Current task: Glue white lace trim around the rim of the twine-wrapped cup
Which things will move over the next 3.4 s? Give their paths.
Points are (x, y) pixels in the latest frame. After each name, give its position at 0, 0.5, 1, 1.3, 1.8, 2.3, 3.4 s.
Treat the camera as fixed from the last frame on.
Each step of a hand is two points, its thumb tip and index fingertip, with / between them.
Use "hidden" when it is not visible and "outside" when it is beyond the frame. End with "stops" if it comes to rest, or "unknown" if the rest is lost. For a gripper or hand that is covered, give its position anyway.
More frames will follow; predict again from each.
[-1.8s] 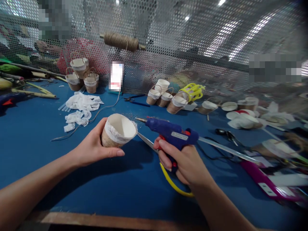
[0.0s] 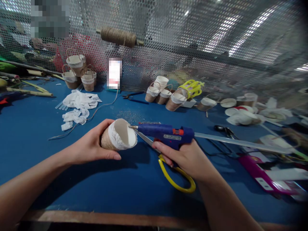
twine-wrapped cup with white lace trim: (119, 135) (118, 129) (119, 129) (119, 129) (119, 132) (120, 132) (120, 128)
blue hot glue gun: (167, 137) (164, 131) (155, 137) (160, 134) (166, 135) (166, 135) (160, 133)
left hand: (122, 155)/(122, 127) (123, 148)/(117, 120) (123, 144)/(117, 120) (123, 145)/(117, 120) (122, 147)/(119, 123) (123, 148)/(119, 124) (120, 143)/(119, 120)
right hand: (153, 143)/(162, 155) (156, 133)/(154, 141) (150, 137)/(148, 145) (148, 138)/(146, 145) (152, 141)/(153, 150) (154, 143)/(168, 158) (151, 138)/(149, 148)

